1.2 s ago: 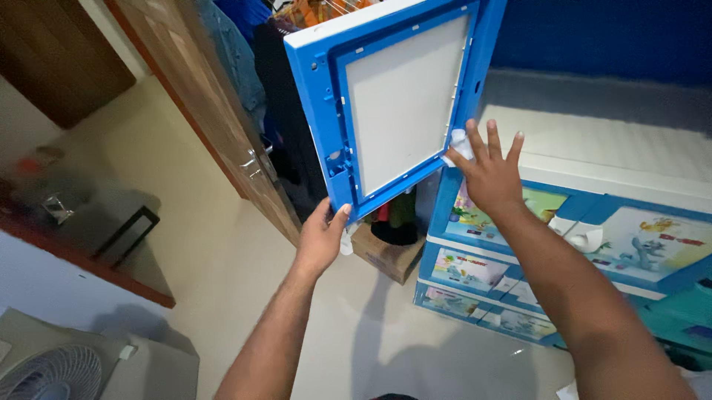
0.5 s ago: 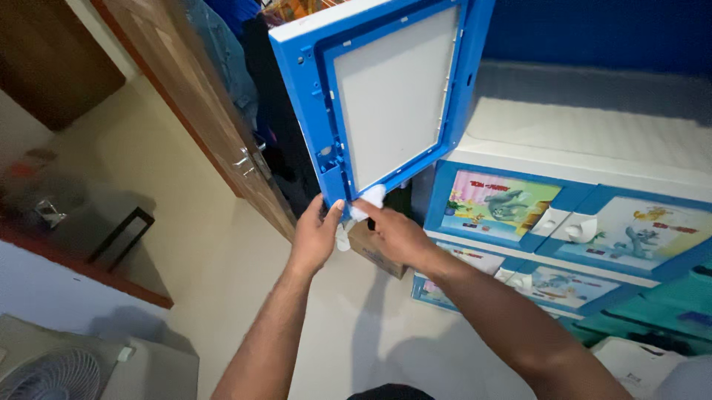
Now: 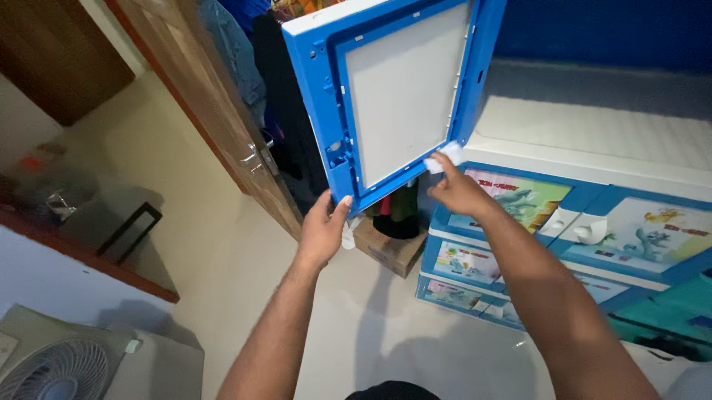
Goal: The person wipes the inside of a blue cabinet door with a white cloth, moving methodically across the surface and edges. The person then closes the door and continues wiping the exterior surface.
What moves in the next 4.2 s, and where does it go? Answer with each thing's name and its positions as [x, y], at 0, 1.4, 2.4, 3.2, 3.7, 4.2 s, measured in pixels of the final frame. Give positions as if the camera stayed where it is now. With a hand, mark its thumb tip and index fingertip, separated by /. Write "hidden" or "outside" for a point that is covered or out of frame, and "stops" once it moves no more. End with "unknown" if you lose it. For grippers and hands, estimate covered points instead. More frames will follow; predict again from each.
white cloth: [445, 157] [366, 154] [366, 137] [394, 29] hidden hidden
left hand: [349, 198]/[347, 189] [354, 204]/[347, 194] [351, 203]/[346, 194] [349, 201]/[347, 191] [353, 204]/[349, 195] [349, 180]/[341, 163]
right hand: [431, 193]/[432, 155] [367, 156]/[365, 141] [362, 141]/[363, 132] [397, 25]/[405, 20] [416, 19]/[421, 15] [412, 45]/outside

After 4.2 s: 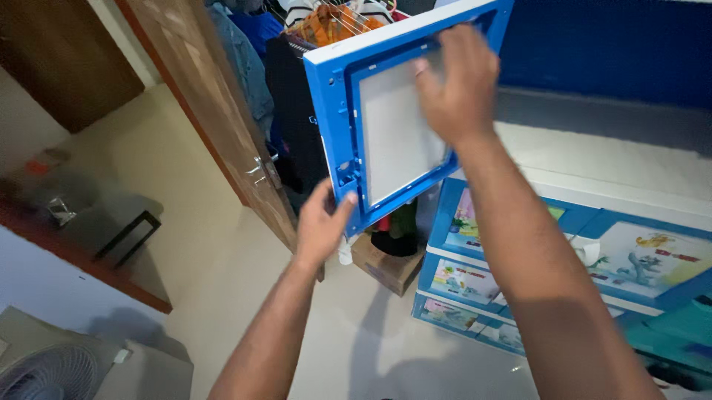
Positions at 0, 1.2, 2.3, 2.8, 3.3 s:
blue cabinet door with white panel: [407, 118] [403, 114] [393, 115] [388, 117] [389, 127]
white cloth: hidden [466, 139] hidden [444, 167] [365, 237]
left hand: [354, 193]/[346, 177] [337, 145]/[330, 130] [331, 145]/[322, 128] [330, 144]/[323, 130] [333, 174]/[311, 151]
right hand: [418, 71]/[437, 31] [455, 171]/[465, 141] [365, 230]/[372, 195] [415, 203]/[419, 174] [377, 247]/[374, 238]

